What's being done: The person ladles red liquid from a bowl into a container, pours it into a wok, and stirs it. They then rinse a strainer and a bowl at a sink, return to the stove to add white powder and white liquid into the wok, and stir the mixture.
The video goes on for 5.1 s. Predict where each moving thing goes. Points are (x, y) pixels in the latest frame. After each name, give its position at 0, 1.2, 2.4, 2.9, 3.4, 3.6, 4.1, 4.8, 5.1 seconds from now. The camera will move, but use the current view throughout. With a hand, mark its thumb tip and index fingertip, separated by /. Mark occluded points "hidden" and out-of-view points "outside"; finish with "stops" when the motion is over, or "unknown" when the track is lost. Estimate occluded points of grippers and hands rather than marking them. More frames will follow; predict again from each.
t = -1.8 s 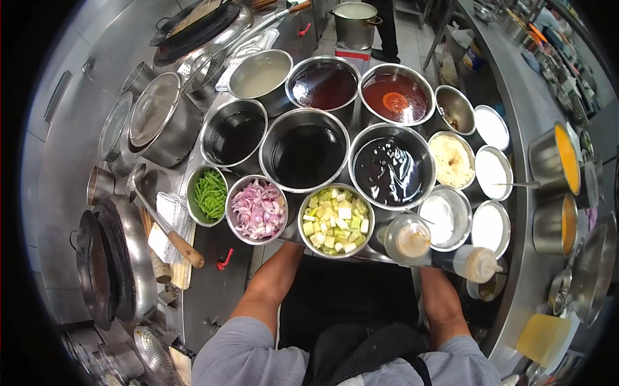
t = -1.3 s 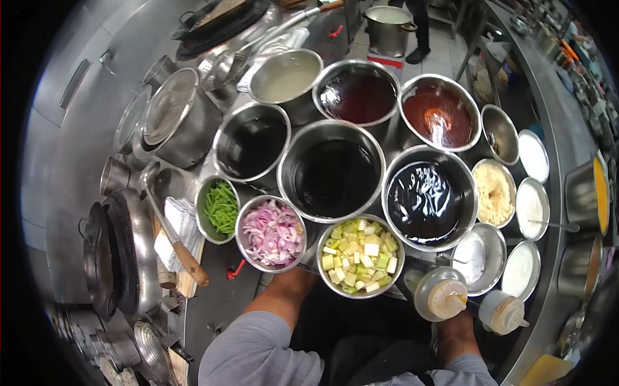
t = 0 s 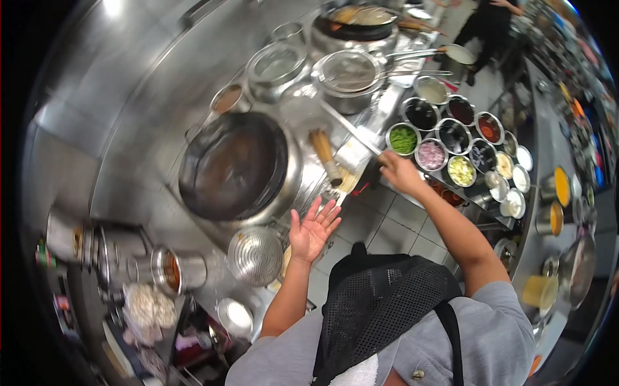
long steel ladle with wooden handle: (348, 125) (362, 145) (362, 145) (362, 145) (356, 142) (403, 206) (465, 229) (453, 223) (457, 223)
translucent yellow plastic pitcher: (539, 291) (539, 291) (517, 278) (386, 262) (357, 249) (368, 248) (400, 246) (418, 218) (422, 213)
crumpled white cloth: hidden (513, 314) (497, 348) stops
left hand: (292, 208)/(322, 196) (538, 309)/(538, 305) (518, 279)/(515, 278) (376, 275)/(371, 277) (341, 260)/(335, 256) (351, 254)/(346, 251) (393, 249)/(389, 250) (412, 220)/(408, 218) (416, 216)/(413, 215)
right hand: (384, 166)/(384, 151) (525, 329)/(529, 326) (530, 332)/(530, 327) (435, 218)/(435, 204) (393, 197)/(397, 190) (436, 263)/(440, 260) (463, 254)/(465, 254) (457, 230)/(454, 231) (464, 232)/(457, 229)

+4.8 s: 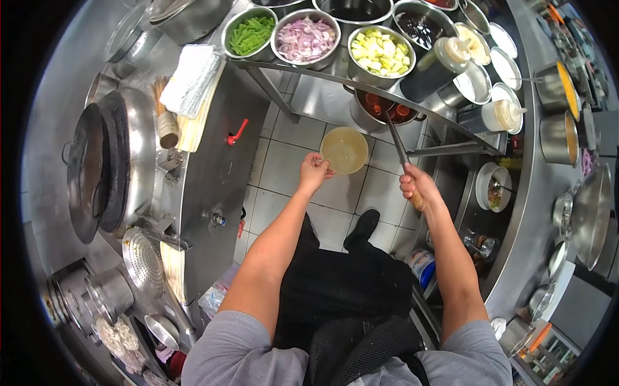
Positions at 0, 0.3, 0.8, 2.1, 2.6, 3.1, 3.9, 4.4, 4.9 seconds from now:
long steel ladle with wooden handle: (399, 150) (405, 149) (415, 154) (402, 172) (394, 171) (401, 148) (414, 148) (408, 168) (399, 173)
translucent yellow plastic pitcher: (344, 151) (352, 141) (353, 135) (352, 127) (349, 125) (341, 125) (347, 127) (348, 129) (352, 135)
left hand: (327, 157)/(322, 155) (337, 148)/(332, 148) (340, 143)/(335, 143) (339, 135)/(334, 135) (338, 129)/(333, 129) (329, 134)/(324, 135) (334, 137)/(329, 138) (336, 137)/(331, 138) (339, 141)/(334, 142)
right hand: (406, 163)/(402, 165) (420, 166)/(406, 162) (435, 184)/(422, 177) (418, 231)/(417, 214) (409, 231)/(405, 212) (400, 173)/(402, 161) (427, 167)/(413, 160) (431, 214)/(417, 203) (411, 238)/(413, 217)

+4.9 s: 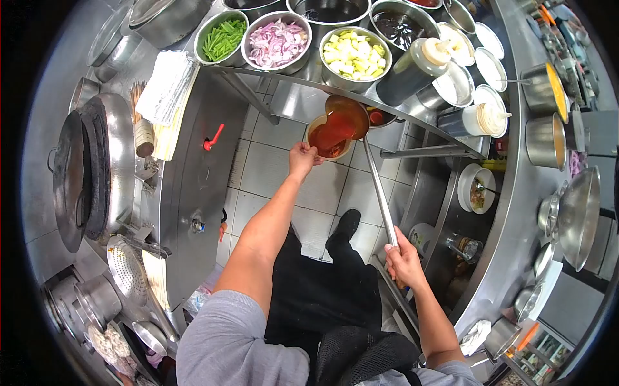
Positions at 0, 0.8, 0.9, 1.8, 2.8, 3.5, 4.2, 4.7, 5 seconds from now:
long steel ladle with wooden handle: (375, 179) (379, 147) (376, 146) (393, 150) (379, 161) (352, 185) (353, 186) (368, 162) (379, 146)
translucent yellow plastic pitcher: (328, 139) (326, 132) (324, 135) (328, 137) (328, 137) (311, 145) (312, 140) (318, 127) (317, 133)
left hand: (315, 145)/(310, 145) (312, 139)/(305, 140) (310, 143)/(303, 143) (315, 145)/(309, 146) (316, 144)/(311, 145) (303, 149)/(298, 150) (300, 146)/(296, 148) (305, 137)/(301, 139) (304, 142)/(299, 143)
right hand: (388, 245)/(390, 223) (377, 180)/(382, 166) (374, 173)/(380, 160) (409, 172)/(395, 166) (405, 202)/(388, 193) (377, 237)/(366, 225) (370, 247)/(374, 223) (379, 207)/(370, 194) (378, 174)/(383, 161)

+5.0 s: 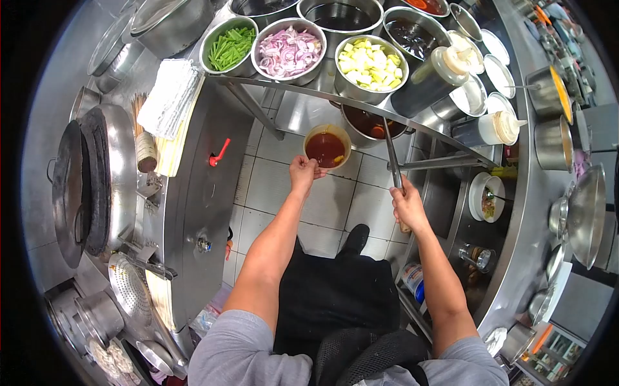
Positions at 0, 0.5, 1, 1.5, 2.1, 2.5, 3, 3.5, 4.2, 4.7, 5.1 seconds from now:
long steel ladle with wooden handle: (393, 159) (389, 161) (403, 170) (387, 191) (383, 192) (391, 176) (383, 155) (394, 152) (384, 190) (310, 301) hidden
translucent yellow plastic pitcher: (327, 148) (328, 150) (333, 150) (333, 153) (335, 152) (335, 142) (329, 154) (330, 150) (321, 158) (265, 210) (100, 282)
left hand: (314, 157)/(309, 158) (316, 160)/(309, 161) (320, 160)/(315, 160) (322, 158)/(316, 159) (321, 159)/(317, 160) (319, 152)/(316, 153) (315, 164)/(311, 165) (316, 161)/(312, 161) (310, 170)/(305, 171) (242, 221)/(239, 219) (97, 295)/(100, 294)
right hand: (393, 188)/(397, 175) (403, 178)/(392, 175) (424, 204)/(410, 196) (410, 245)/(398, 232) (402, 263)/(405, 240) (410, 223)/(397, 212) (387, 177)/(388, 168) (412, 174)/(399, 168) (429, 244)/(411, 235) (448, 381)/(405, 364) unknown

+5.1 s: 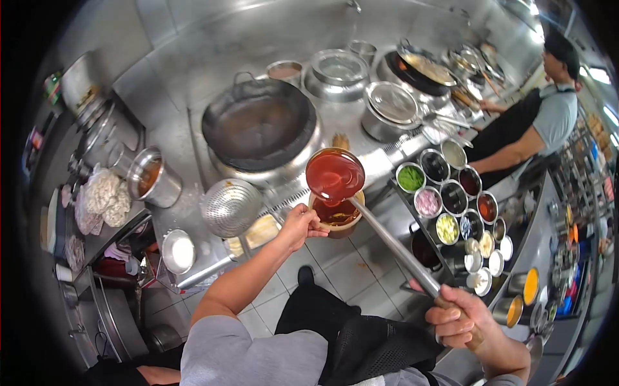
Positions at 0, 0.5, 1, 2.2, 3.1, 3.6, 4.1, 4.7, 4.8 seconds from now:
long steel ladle with wooden handle: (387, 236) (313, 110) (316, 121) (302, 122) (307, 120) (309, 119) (314, 123) (299, 133) (299, 131)
translucent yellow plastic pitcher: (336, 214) (246, 129) (215, 124) (208, 153) (213, 150) (218, 142) (214, 115) (226, 105) (220, 109)
left hand: (316, 212)/(313, 213) (222, 129)/(223, 133) (195, 126)/(197, 130) (193, 131)/(195, 137) (207, 123)/(204, 130) (222, 111)/(217, 109) (243, 98)/(240, 96) (224, 83)/(221, 82) (207, 90)/(206, 88)
right hand: (446, 284)/(417, 282) (352, 113)/(312, 117) (337, 122)/(336, 127) (350, 127)/(340, 121) (356, 129)/(347, 122) (357, 127)/(348, 119) (361, 135)/(355, 128) (340, 146)/(335, 130) (335, 144)/(332, 126)

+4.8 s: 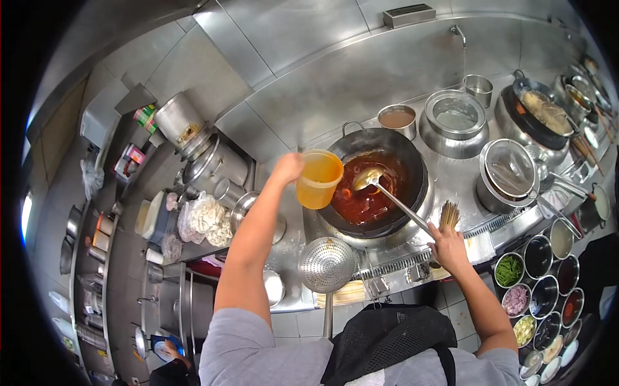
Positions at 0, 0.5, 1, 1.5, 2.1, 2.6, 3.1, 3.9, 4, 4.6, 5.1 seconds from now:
long steel ladle with wooden handle: (403, 207) (409, 216) (409, 216) (409, 216) (409, 216) (409, 216) (409, 216) (409, 216) (409, 217) (396, 204) (456, 197)
translucent yellow plastic pitcher: (318, 179) (272, 245) (245, 268) (299, 273) outside hidden hidden hidden hidden hidden hidden
left hand: (301, 162)/(301, 157) (253, 258)/(253, 246) (225, 283)/(223, 271) (272, 284)/(275, 267) outside unknown
right hand: (432, 242)/(432, 221) (452, 279)/(449, 281) (459, 277)/(453, 284) (444, 345)/(444, 345) outside outside outside (435, 319)/(439, 307) (434, 289)/(438, 275) (427, 247)/(424, 239) (460, 257)/(463, 247)

